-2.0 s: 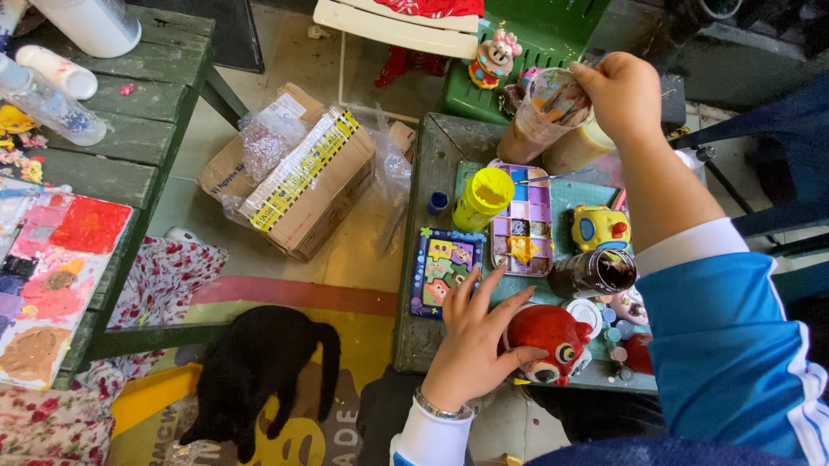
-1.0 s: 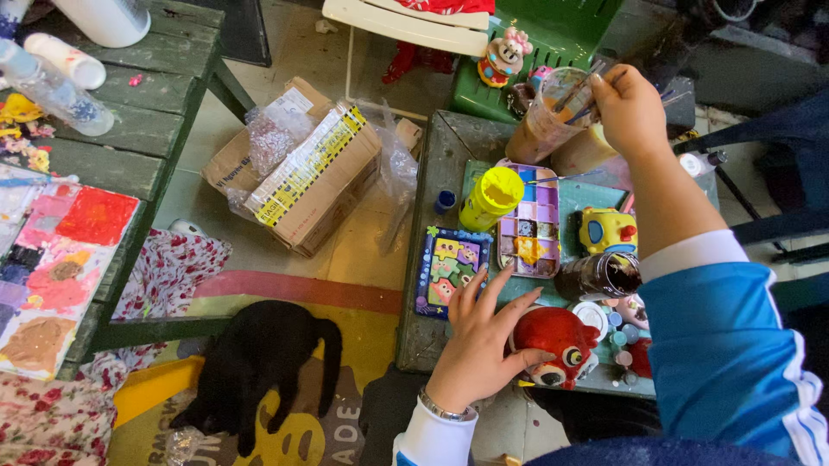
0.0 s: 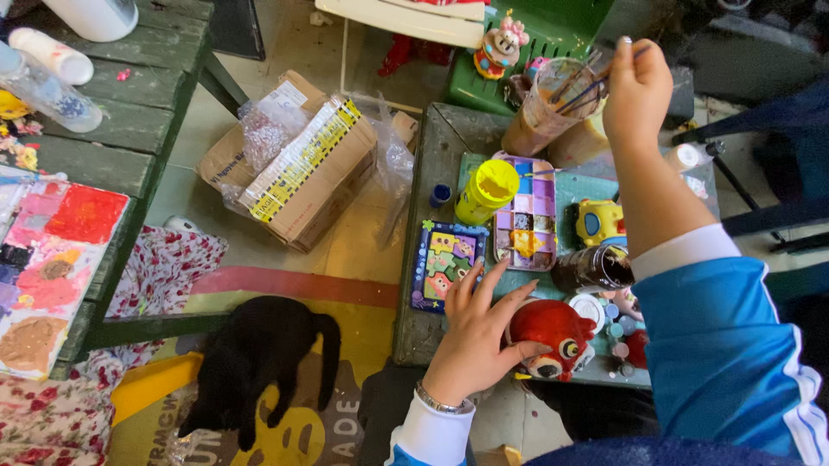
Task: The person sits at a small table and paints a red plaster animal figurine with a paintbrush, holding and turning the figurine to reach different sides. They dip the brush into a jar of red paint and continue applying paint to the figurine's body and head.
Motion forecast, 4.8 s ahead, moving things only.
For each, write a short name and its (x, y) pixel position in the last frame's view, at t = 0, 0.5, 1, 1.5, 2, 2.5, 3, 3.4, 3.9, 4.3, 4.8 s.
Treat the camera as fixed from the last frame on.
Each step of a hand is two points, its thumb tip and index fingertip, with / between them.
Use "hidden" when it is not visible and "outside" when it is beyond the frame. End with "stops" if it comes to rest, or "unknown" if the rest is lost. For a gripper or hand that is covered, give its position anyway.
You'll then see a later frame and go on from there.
thin blue paintbrush: hidden hidden hidden hidden (628, 65) (639, 48) (622, 96) (639, 147) (802, 413) (720, 420) (676, 393)
left hand: (546, 351)/(531, 285) (545, 354)/(531, 289) (545, 352)/(530, 288) (544, 353)/(530, 289) (544, 355)/(527, 289) (544, 353)/(528, 286) (542, 352)/(526, 286) (530, 350)/(517, 288) (507, 330)/(499, 294) (464, 316)/(458, 286) (383, 337)/(434, 296)
right hand: (610, 42)/(607, 63) (589, 55)/(594, 70) (588, 52)/(593, 68) (618, 41)/(631, 68) (664, 4)/(662, 40) (671, 72)/(670, 78) (613, 151)/(609, 135) (624, 187)/(608, 155) (734, 439)/(730, 430) (657, 438)/(670, 442) (614, 419)/(638, 435)

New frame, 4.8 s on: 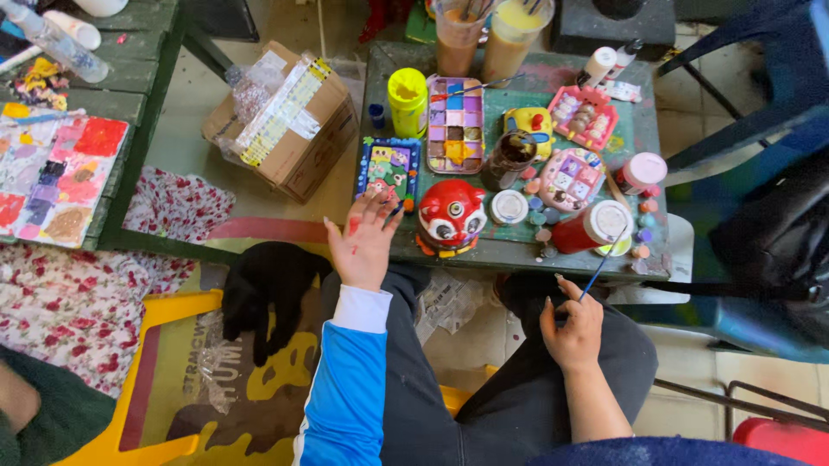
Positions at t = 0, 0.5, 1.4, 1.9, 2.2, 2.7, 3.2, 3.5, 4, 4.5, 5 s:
thin blue paintbrush: (598, 269) (591, 248) (573, 176) (576, 86) (577, 76) (578, 82) (583, 83) (585, 84) (575, 86) (574, 78) (578, 91)
white lid of the brown paint jar: (509, 207) (509, 207) (522, 210) (520, 144) stops
left hand: (323, 221)/(369, 191) (319, 225)/(360, 195) (328, 224)/(364, 196) (338, 224)/(373, 200) stops
right hand: (548, 301)/(563, 307) (528, 279)/(544, 279) (514, 228)/(540, 193) (515, 166)/(537, 122) (504, 169)/(538, 124) (500, 166)/(539, 124) (507, 160)/(547, 127) (506, 159)/(546, 127) (505, 160)/(543, 123) (503, 165)/(539, 116) (500, 163)/(538, 124)

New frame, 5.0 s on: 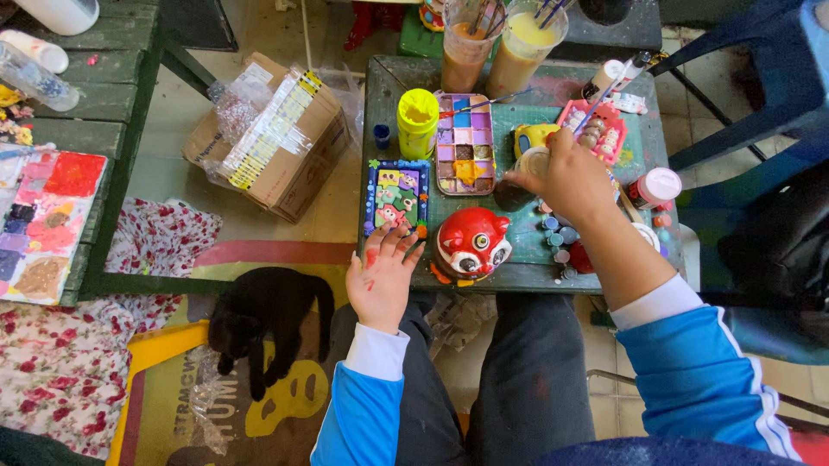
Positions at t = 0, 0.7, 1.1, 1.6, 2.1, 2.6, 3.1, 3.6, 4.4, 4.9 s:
thin blue paintbrush: (595, 106) (582, 110) (586, 107) (583, 106) (580, 113) (519, 18) (513, 35) hidden hidden hidden
left hand: (352, 256)/(387, 226) (352, 256)/(387, 227) (354, 254)/(389, 225) (355, 252)/(388, 224) (334, 247)/(367, 214) (280, 232)/(299, 189) (276, 241)/(297, 198) stops
right hand: (513, 182)/(552, 140) (507, 186)/(544, 142) (511, 191)/(547, 148) (513, 189)/(547, 147) (515, 182)/(549, 141) outside/(545, 1) (516, 24)/(536, 19) outside (517, 16)/(532, 4) outside

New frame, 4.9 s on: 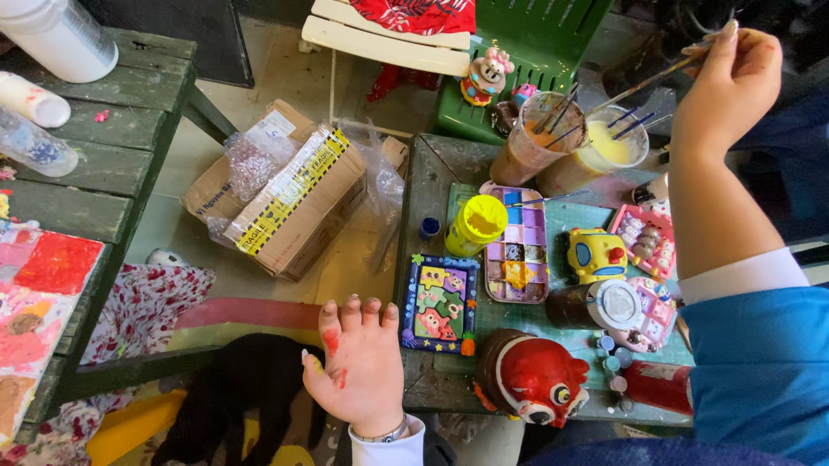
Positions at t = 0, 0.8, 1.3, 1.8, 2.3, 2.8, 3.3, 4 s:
paint-stained blue paintbrush: hidden hidden (609, 86) (608, 88) (591, 122) (592, 159) (638, 150) outside
left hand: (303, 357)/(330, 307) (304, 356)/(333, 306) (307, 355)/(335, 306) (305, 355)/(333, 305) (304, 355)/(333, 304) (310, 351)/(338, 302) (308, 345)/(336, 298) (425, 456)/(450, 408)
right hand: (733, 20)/(727, 33) (564, 109)/(582, 94) (668, 40)/(674, 48) (669, 56)/(677, 63) (616, 134)/(618, 131) (623, 185)/(618, 179) (708, 159)/(713, 163) outside

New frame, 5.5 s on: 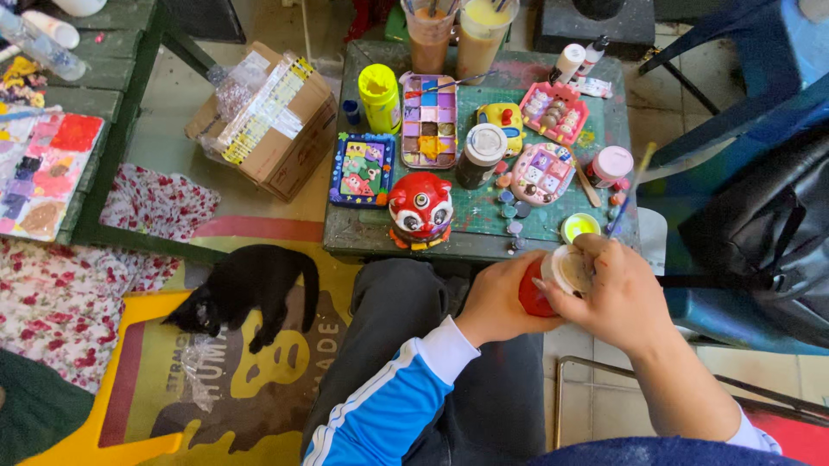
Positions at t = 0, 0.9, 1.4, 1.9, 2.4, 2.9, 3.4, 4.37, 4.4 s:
paint-stained blue paintbrush: (627, 201) (595, 200) (527, 231) (538, 218) (519, 219) (569, 218) (621, 216) (475, 319) (478, 322)
red paint jar: (540, 287) (512, 278) (475, 328) (486, 289) (455, 319) (465, 299) (460, 287) (464, 306) (464, 306)
white lid of the red paint jar: (570, 271) (540, 266) (509, 310) (510, 275) (492, 298) (506, 224) (473, 217) stops
left hand: (555, 320)/(543, 256) (530, 311)/(519, 247) (469, 350)/(508, 321) (500, 322)/(495, 259) (443, 337)/(484, 313) (456, 341)/(476, 282) (469, 292)/(451, 252) (468, 295)/(450, 272) (468, 295)/(449, 272)
right hand: (546, 287)/(584, 240) (527, 307)/(549, 236) (533, 339)/(515, 284) (506, 305)/(510, 250) (508, 331)/(508, 279) (505, 250)/(504, 201) (582, 281)/(568, 253) (489, 360)/(493, 349) (498, 366)/(500, 353)

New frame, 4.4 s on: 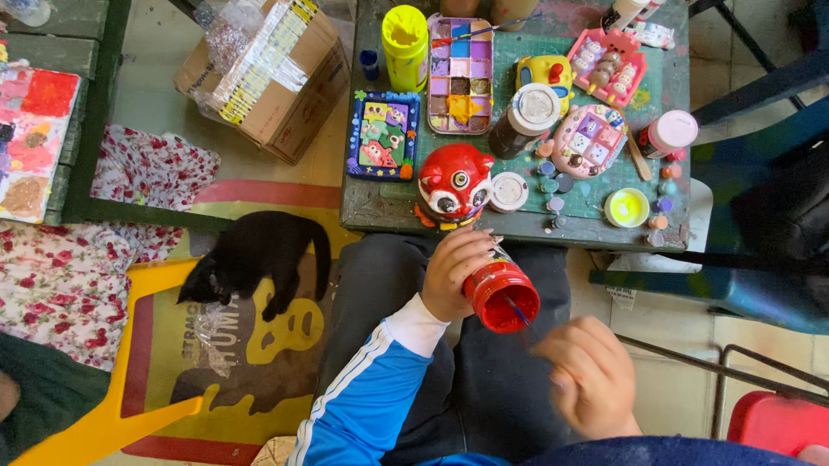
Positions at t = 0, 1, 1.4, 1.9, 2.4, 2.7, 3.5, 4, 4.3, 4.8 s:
paint-stained blue paintbrush: (523, 317) (590, 153) (571, 167) (572, 173) (586, 187) stops
red paint jar: (499, 291) (315, 167) (322, 164) (319, 164) (325, 168) stops
left hand: (502, 279)/(486, 257) (371, 149)/(299, 130) (374, 153)/(306, 134) (370, 156)/(308, 140) (379, 162)/(314, 142) (379, 160)/(317, 142) (383, 158)/(320, 140) stops
right hand: (550, 369)/(547, 351) (677, 157)/(646, 172) (644, 130)/(621, 162) (647, 137)/(623, 166) (662, 154)/(637, 181) (660, 155)/(637, 183) (660, 155)/(639, 184) (665, 154)/(640, 186) (657, 155)/(641, 183) (665, 157)/(640, 187)

